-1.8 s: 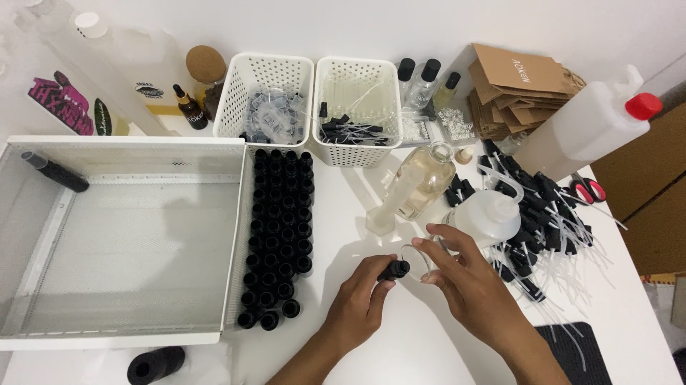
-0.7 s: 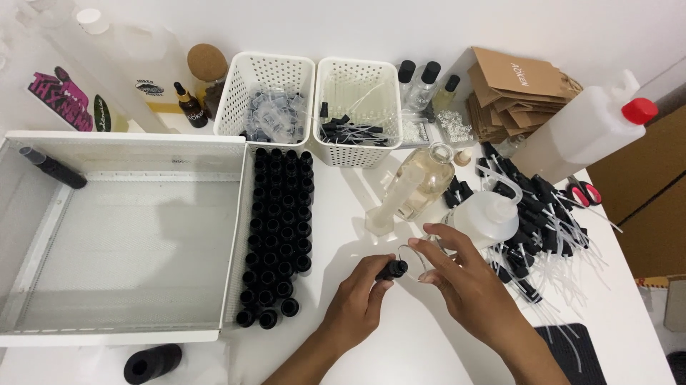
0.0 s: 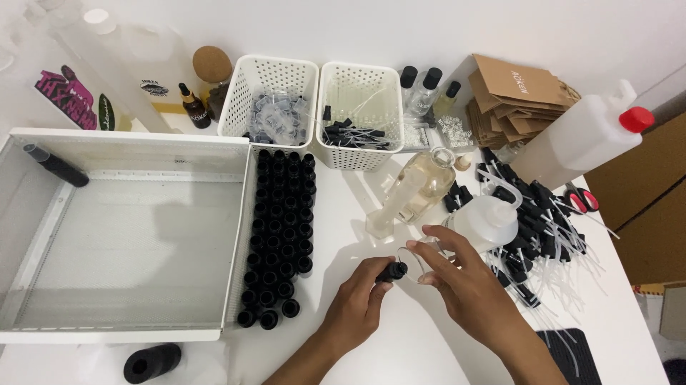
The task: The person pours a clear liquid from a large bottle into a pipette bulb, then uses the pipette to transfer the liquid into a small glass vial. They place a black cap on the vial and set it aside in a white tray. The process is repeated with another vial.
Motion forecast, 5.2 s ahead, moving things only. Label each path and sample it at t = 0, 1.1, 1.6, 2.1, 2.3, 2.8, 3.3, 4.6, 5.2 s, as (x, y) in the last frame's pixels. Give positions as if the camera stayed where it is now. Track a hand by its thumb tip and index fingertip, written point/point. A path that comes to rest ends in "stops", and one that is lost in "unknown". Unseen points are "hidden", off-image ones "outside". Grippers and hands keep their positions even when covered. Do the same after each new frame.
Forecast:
small clear glass beaker: (420, 262) (419, 261) (420, 262) (416, 267) (416, 268) (450, 262) (423, 266) (417, 265) (417, 265)
black spray pump with dip tube: hidden hidden hidden hidden hidden hidden hidden (566, 226) (496, 271)
left hand: (385, 282)/(393, 259) (384, 282)/(392, 258) (383, 281)/(391, 259) (384, 283)/(394, 263) (383, 283)/(392, 264) (389, 285)/(393, 264) (381, 281)/(374, 255) (380, 281)/(374, 255) (384, 284)/(381, 259)
right hand: (428, 274)/(410, 247) (428, 273)/(405, 249) (432, 271)/(403, 248) (473, 281)/(398, 256) (472, 280)/(397, 260) (442, 283)/(458, 243) (407, 283)/(423, 255) (543, 226)/(557, 207) (499, 282)/(504, 264)

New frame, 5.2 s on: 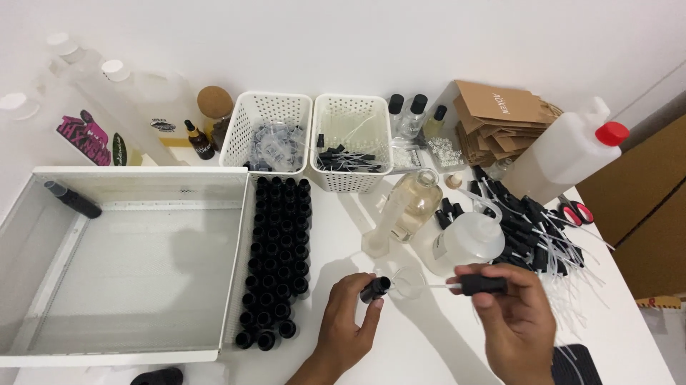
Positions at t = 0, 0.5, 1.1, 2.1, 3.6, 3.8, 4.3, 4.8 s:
small black bottle: (374, 290) (380, 294) (381, 296) (383, 304) (389, 317) (396, 332) (376, 291) (412, 296)
black spray pump with dip tube: (479, 284) (427, 291) (408, 287) (411, 298) (406, 300) (402, 301) (386, 267) (431, 264)
left hand: (376, 302)/(373, 277) (379, 306)/(379, 281) (375, 308)/(382, 282) (379, 314)/(383, 288) (389, 328)/(402, 315) (398, 345)/(405, 339) (384, 295)/(376, 288) (373, 300)/(366, 267)
right hand: (482, 295)/(487, 278) (426, 304)/(429, 285) (408, 298)/(402, 280) (393, 304)/(416, 298) (402, 312)/(386, 295) (409, 312)/(377, 304) (387, 277)/(370, 278) (440, 275)/(413, 266)

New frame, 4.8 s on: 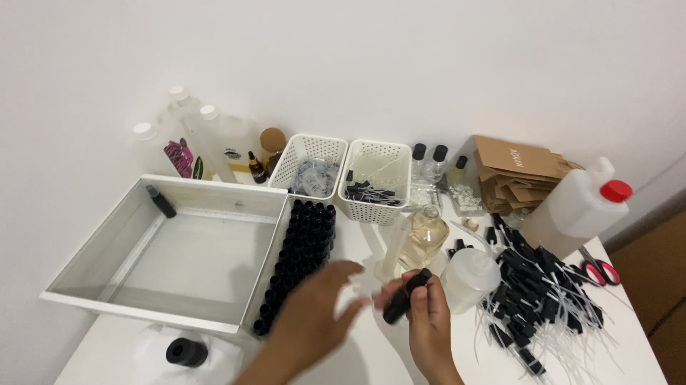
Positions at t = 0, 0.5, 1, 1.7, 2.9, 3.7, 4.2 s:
small black bottle: (399, 305) (392, 300) (395, 305) (382, 313) (385, 337) (172, 198) hidden
black spray pump with dip tube: (418, 280) (390, 282) (391, 292) (381, 289) hidden hidden hidden
small clear plastic cap: hidden hidden hidden (336, 210) (384, 329) hidden hidden
left hand: (363, 301)/(361, 272) (295, 177)/(298, 178) (305, 185)/(306, 182) (342, 214)/(347, 205) (384, 346)/(399, 321) (182, 195)/(179, 186) (171, 195)/(168, 188)
right hand: (423, 289)/(404, 281) (395, 294)/(383, 278) (396, 300)/(385, 284) (385, 303)/(387, 275) (392, 327)/(375, 337) (413, 348)/(403, 334) (437, 357)/(430, 350)

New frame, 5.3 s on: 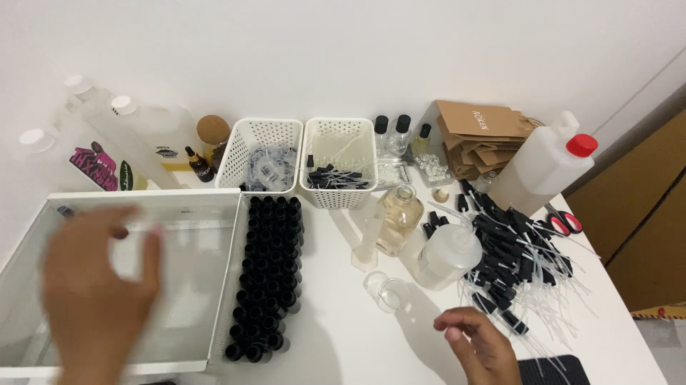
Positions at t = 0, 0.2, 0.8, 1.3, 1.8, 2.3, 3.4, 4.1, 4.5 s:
small clear glass beaker: (392, 295) (392, 295) (392, 295) (391, 299) (373, 309) (364, 308) (354, 296) (401, 347) (407, 345)
plastic squeeze wash bottle with bent spout: (447, 256) (447, 256) (457, 244) (443, 236) stops
glass bottle of pale yellow liquid: (398, 218) (398, 218) (398, 218) (398, 218) (398, 217) (395, 234) (422, 280) stops
left hand: (147, 229)/(129, 210) (305, 313)/(303, 292) (408, 329)/(376, 283) (405, 316)/(390, 287) (384, 328)/(371, 299) (378, 324)/(363, 293) (366, 306)/(352, 282) (405, 369)/(400, 329) (376, 348)/(365, 298)
right hand: (451, 330)/(442, 320) (458, 311)/(465, 294) (447, 265)/(487, 225) (413, 264)/(432, 224) (387, 235)/(420, 198) (377, 254)/(420, 224) (409, 310)/(447, 268) stops

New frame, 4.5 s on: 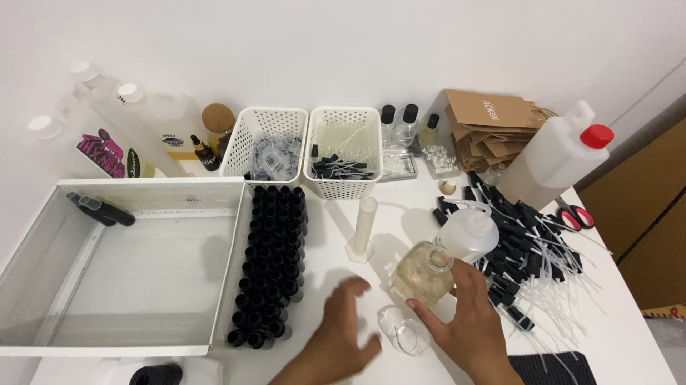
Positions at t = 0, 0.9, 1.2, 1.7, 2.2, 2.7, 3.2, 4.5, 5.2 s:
glass bottle of pale yellow liquid: (424, 274) (410, 260) (408, 255) (408, 254) (434, 263) (436, 254) stops
translucent plastic measuring cylinder: (363, 229) (355, 254) (354, 257) (356, 260) (370, 254) stops
left hand: (377, 339)/(367, 289) (354, 284)/(350, 266) (354, 286)/(349, 268) (359, 287)/(351, 275) (370, 283)/(361, 262) stops
right hand: (412, 306)/(451, 259) (399, 289)/(432, 238) (400, 284)/(426, 231) (392, 284)/(417, 225) (423, 296)/(447, 241) (435, 289)/(424, 227) (433, 289)/(417, 229) (441, 290)/(414, 226) (442, 289)/(413, 226)

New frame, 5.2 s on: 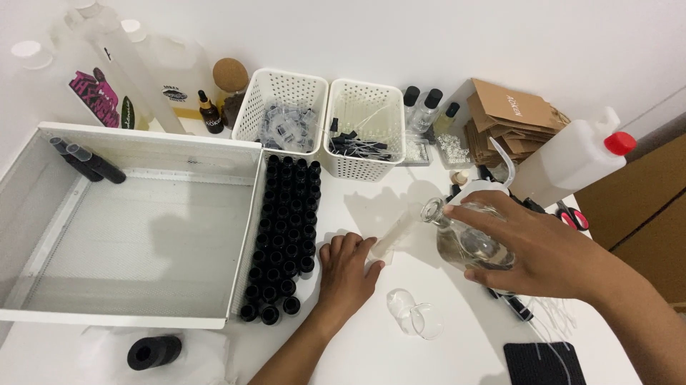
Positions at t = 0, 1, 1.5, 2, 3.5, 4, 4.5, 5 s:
right hand: (472, 275)/(447, 210) (475, 274)/(447, 209) (476, 274)/(447, 210) (476, 275)/(447, 210) (477, 273)/(447, 209) (477, 274)/(447, 210) (477, 274)/(447, 209) (452, 278)/(458, 205)

